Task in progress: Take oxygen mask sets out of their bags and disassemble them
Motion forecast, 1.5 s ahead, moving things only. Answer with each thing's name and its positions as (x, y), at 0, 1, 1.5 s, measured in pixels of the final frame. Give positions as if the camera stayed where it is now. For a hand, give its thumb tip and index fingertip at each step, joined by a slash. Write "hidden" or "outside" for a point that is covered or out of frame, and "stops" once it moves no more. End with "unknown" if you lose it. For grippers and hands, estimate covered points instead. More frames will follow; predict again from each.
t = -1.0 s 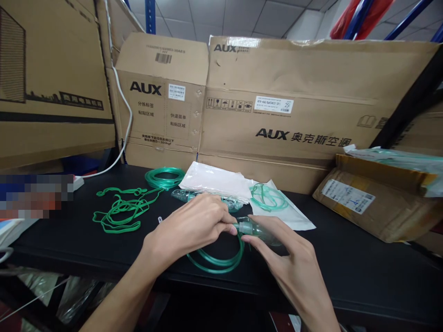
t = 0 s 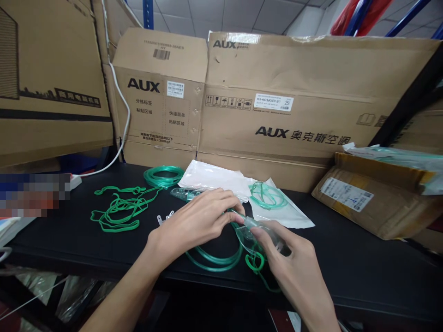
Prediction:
left hand: (237, 213)/(241, 218) (241, 211)/(247, 223) (243, 216)/(246, 225)
right hand: (251, 223)/(250, 231) (260, 225)/(254, 234) (255, 226)/(252, 228)

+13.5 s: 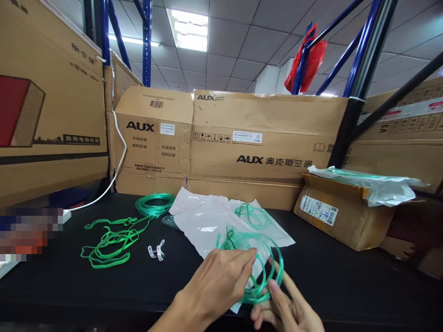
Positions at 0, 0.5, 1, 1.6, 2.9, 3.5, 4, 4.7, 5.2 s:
clear green oxygen mask with elastic strap: (233, 243) (233, 242) (229, 242) (228, 235) hidden (266, 211) stops
coiled green oxygen tubing: (255, 269) (248, 273) (243, 277) (236, 251) hidden (272, 216) stops
white and clear packaging bag: (216, 235) (217, 236) (217, 235) (241, 253) hidden (280, 222) stops
clear green oxygen mask without strap: hidden hidden hidden hidden hidden (213, 227) (218, 227) (221, 236) (229, 227)
metal nose clip: (161, 250) (161, 250) (161, 250) (161, 250) (161, 250) (161, 249) (162, 249) (166, 241) (208, 218)
left hand: (253, 261)/(263, 255) (253, 259)/(265, 251) (254, 260)/(266, 254) (282, 304)/(288, 297) unknown

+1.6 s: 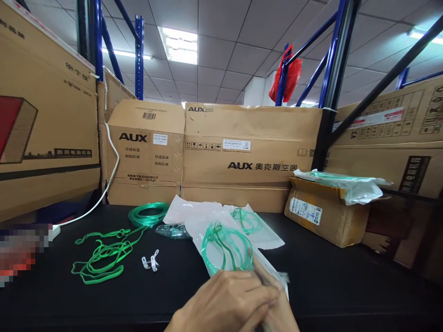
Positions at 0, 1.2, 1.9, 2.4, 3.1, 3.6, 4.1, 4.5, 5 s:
clear green oxygen mask with elastic strap: (220, 240) hidden (256, 216) stops
coiled green oxygen tubing: (228, 255) hidden (261, 220) stops
white and clear packaging bag: (232, 256) hidden (268, 225) stops
clear green oxygen mask without strap: hidden hidden (207, 233) (211, 233) (214, 242) (221, 233) (222, 255) (225, 255) (224, 251)
metal nose clip: (154, 260) (154, 260) (155, 259) (156, 259) (161, 250) (200, 225) (208, 246) (211, 247) (214, 233)

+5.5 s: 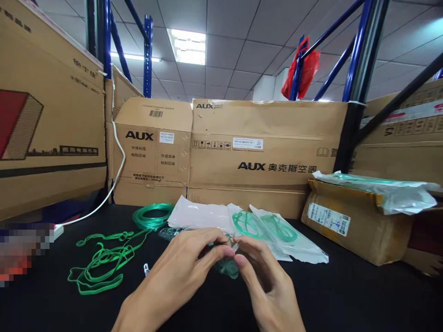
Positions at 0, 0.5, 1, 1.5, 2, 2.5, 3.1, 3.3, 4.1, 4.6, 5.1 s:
clear green oxygen mask without strap: (228, 258) (228, 264) (225, 263) (224, 266) (223, 254) (222, 263) (210, 244) (215, 243) (218, 257) (221, 251) (224, 252)
metal nose clip: (233, 246) (235, 268) (232, 277) (231, 282) (229, 265) (229, 272) (211, 243) (214, 232) (216, 242) (219, 236) (221, 238)
left hand: (232, 246)/(232, 257) (234, 273)/(232, 275) (228, 282)/(226, 282) (222, 272)/(222, 292) (227, 267)/(225, 267) (228, 276)/(224, 277) (214, 245)/(204, 255) (214, 235)/(214, 240) (214, 238)/(208, 251) (220, 237)/(216, 247) (219, 237)/(226, 238)
right hand: (237, 254)/(231, 243) (244, 262)/(244, 271) (239, 268)/(239, 279) (238, 269)/(236, 281) (232, 264)/(233, 266) (232, 270)/(233, 276) (211, 244)/(207, 231) (213, 231)/(213, 231) (221, 237)/(211, 234) (228, 234)/(217, 226) (225, 240)/(221, 238)

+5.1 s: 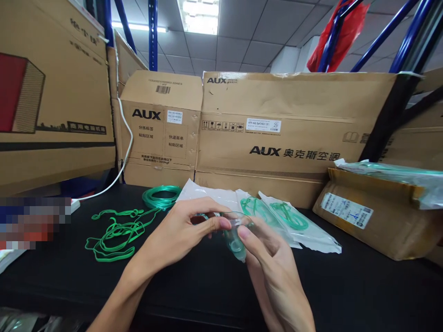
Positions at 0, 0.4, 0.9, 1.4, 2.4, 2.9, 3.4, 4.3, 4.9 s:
clear green oxygen mask without strap: (237, 236) (239, 235) (238, 231) (239, 236) (236, 236) (241, 241) (245, 248) (245, 252) (243, 252)
metal nose clip: (235, 221) (236, 224) (236, 222) (238, 228) (241, 234) (245, 247) (250, 256) (245, 264) (243, 265)
left hand: (233, 220)/(240, 222) (235, 223)/(243, 220) (233, 223)/(239, 227) (233, 228)/(240, 231) (240, 239)/(239, 233) (236, 251)/(240, 249) (249, 262)/(247, 253) (239, 258)/(245, 263) (233, 256)/(244, 265)
right hand: (239, 224)/(235, 222) (237, 225)/(235, 222) (240, 227)/(241, 223) (240, 232)/(242, 228) (240, 234)/(238, 232) (249, 245)/(243, 248) (264, 259)/(251, 242) (247, 265)/(249, 273) (247, 265)/(249, 268)

